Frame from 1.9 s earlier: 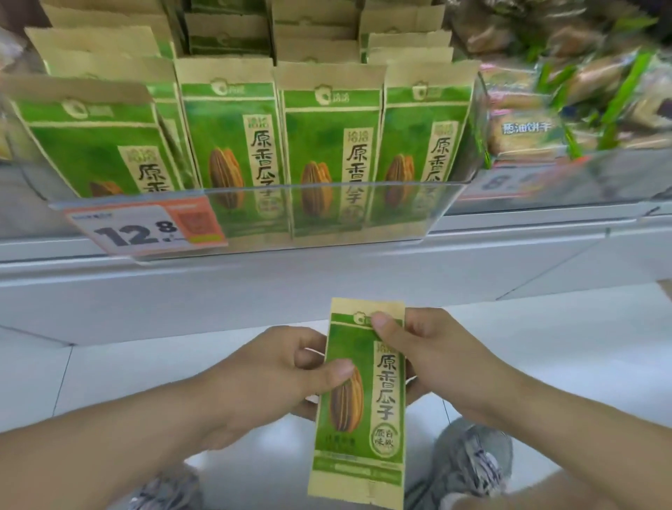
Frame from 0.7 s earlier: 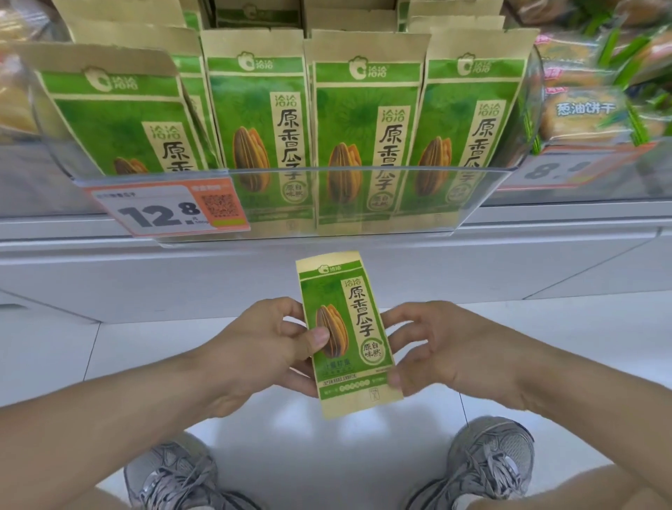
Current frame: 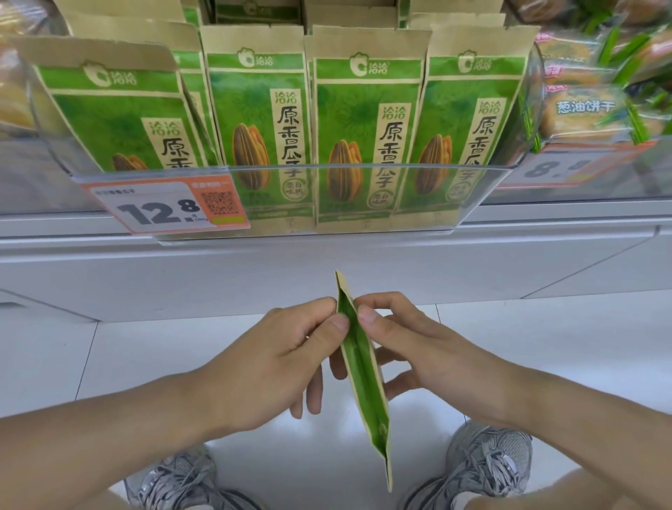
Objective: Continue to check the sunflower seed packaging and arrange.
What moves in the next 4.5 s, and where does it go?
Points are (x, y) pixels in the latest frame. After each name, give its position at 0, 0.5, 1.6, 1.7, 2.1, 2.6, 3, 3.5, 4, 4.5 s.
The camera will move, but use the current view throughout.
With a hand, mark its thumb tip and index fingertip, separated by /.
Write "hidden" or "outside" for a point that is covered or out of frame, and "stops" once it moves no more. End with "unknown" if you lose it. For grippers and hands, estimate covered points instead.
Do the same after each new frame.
green sunflower seed packet: (363, 376) (371, 369) (361, 328) (359, 323) (357, 325) (343, 365) (346, 351) (373, 365) (356, 327) (330, 317)
left hand: (348, 317)/(355, 346) (343, 317)/(357, 353) (355, 376)/(351, 394) (352, 371)/(348, 389) (354, 378)/(350, 392) (341, 320)/(325, 298) (372, 271)/(368, 291) (380, 277)/(385, 325) (346, 242)/(364, 284) (305, 239)/(336, 274)
right hand: (364, 314)/(345, 314) (362, 299)/(352, 320) (351, 369)/(349, 292) (362, 379)/(346, 282) (364, 399)/(344, 287) (351, 338)/(338, 340) (378, 278)/(367, 310) (395, 299)/(387, 340) (360, 310)/(373, 337) (335, 396)/(340, 308)

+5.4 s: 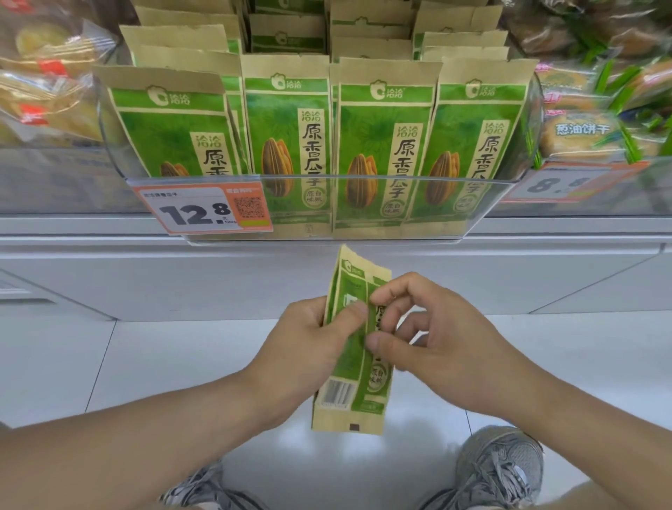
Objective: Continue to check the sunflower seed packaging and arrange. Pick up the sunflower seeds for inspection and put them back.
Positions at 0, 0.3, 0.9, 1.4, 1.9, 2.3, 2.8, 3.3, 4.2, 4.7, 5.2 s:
green sunflower seed packet: (355, 345) (358, 329) (359, 329) (369, 328) (344, 343) (350, 293) (362, 60) (279, 97) (274, 160) (284, 167) (291, 173)
green sunflower seed packet: (289, 147) (289, 147) (289, 147) (289, 147) (289, 147) (289, 147) (289, 147) (289, 147) (296, 115) (302, 84) outside
left hand: (364, 304)/(380, 326) (357, 301)/(370, 302) (348, 323)/(352, 320) (358, 314)/(356, 317) (409, 346)/(384, 341) (318, 305)/(353, 283) (277, 151)/(274, 84) (237, 143)/(230, 61) (242, 119)/(246, 109) (242, 135)/(265, 139) (250, 153)/(253, 148)
right hand: (367, 340)/(374, 306) (378, 293)/(382, 276) (378, 382)/(354, 320) (406, 390)/(368, 326) (352, 433)/(330, 315) (375, 312)/(377, 232) (366, 104)/outside (289, 100)/(298, 33) (308, 39)/(292, 21) (303, 5)/(306, 5) outside

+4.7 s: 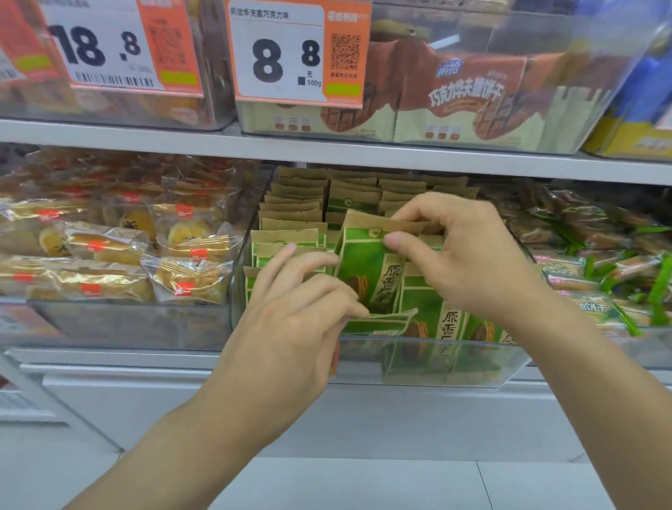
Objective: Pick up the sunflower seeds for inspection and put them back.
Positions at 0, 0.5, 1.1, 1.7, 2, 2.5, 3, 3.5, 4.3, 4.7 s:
green sunflower seed packet: (375, 271) (424, 213) (474, 375) outside outside outside outside (414, 487) outside outside
left hand: (340, 313)/(356, 316) (332, 317)/(337, 315) (407, 356)/(412, 330) (432, 478)/(433, 496) (428, 469)/(427, 484) outside outside outside/(409, 498) (408, 482)/outside (420, 496)/outside
right hand: (386, 235)/(389, 237) (473, 182)/(486, 183) (539, 300)/(538, 313) (464, 439)/(465, 448) (458, 431)/(459, 436) (455, 497)/(448, 501) (451, 508)/(442, 496) outside/(438, 498) (436, 483)/(429, 483) (443, 497)/(434, 483)

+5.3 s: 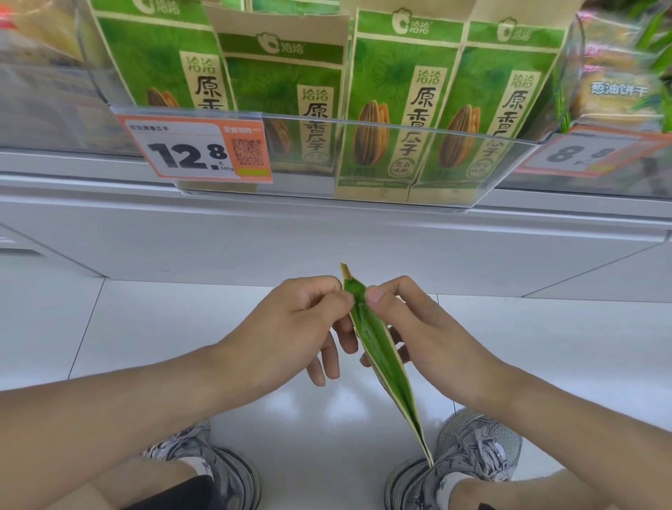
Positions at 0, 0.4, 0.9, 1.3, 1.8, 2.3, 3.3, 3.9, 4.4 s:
green sunflower seed packet: (384, 358) (381, 354) (390, 327) (365, 305) (356, 299) (357, 336) (335, 315) (344, 310) (353, 295)
left hand: (346, 291)/(349, 329) (364, 303)/(350, 320) (372, 365)/(365, 385) (358, 323)/(354, 342) (334, 300)/(331, 301) (358, 267)/(362, 237) (327, 246)/(340, 263) (333, 242)/(359, 268) (329, 254)/(349, 279)
right hand: (361, 281)/(367, 308) (366, 277)/(372, 300) (404, 267)/(395, 295) (374, 339)/(359, 299) (364, 296)/(380, 266) (380, 276)/(376, 308) (335, 355)/(335, 310) (339, 358)/(348, 268) (374, 274)/(375, 266)

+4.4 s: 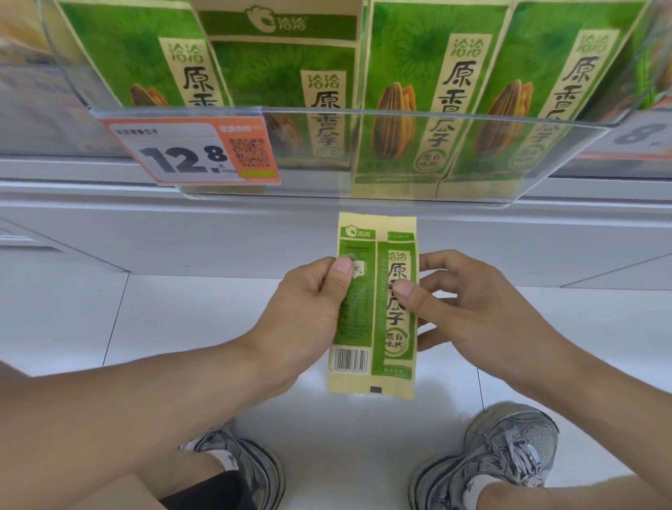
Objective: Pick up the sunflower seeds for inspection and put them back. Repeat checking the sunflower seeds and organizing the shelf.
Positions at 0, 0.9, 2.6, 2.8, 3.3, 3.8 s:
green sunflower seed packet: (374, 305) (378, 295) hidden hidden outside outside
left hand: (347, 259)/(370, 284) (356, 290)/(346, 274) (206, 27)/outside (224, 35)/outside (232, 28)/outside (234, 27)/outside
right hand: (397, 285)/(398, 270) (410, 348)/(394, 297) unknown

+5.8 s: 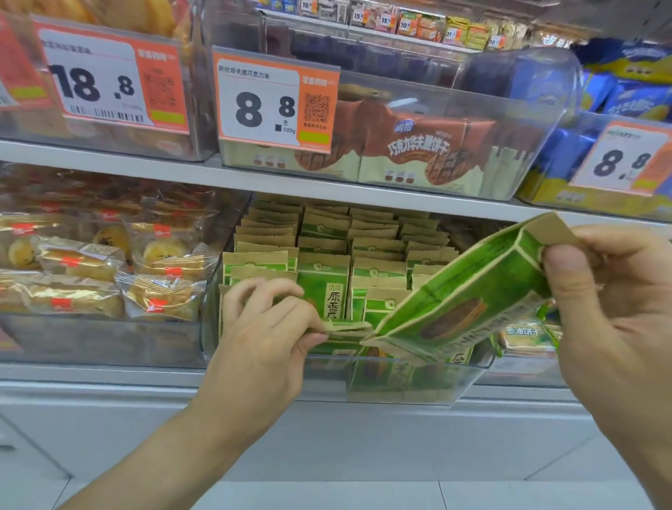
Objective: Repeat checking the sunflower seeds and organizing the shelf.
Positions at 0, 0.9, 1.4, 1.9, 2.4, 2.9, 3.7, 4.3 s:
green sunflower seed packet: (467, 297) outside outside outside outside outside outside outside
left hand: (314, 323)/(312, 330) (374, 485)/(375, 508) (362, 497)/outside outside outside outside (388, 473)/(389, 497) (421, 499)/outside
right hand: (535, 237)/(531, 233) (393, 460)/(398, 470) (389, 456)/(385, 491) outside/(388, 475) outside/(382, 463) (398, 508)/(395, 451) (397, 470)/(380, 458) (404, 450)/(379, 471)

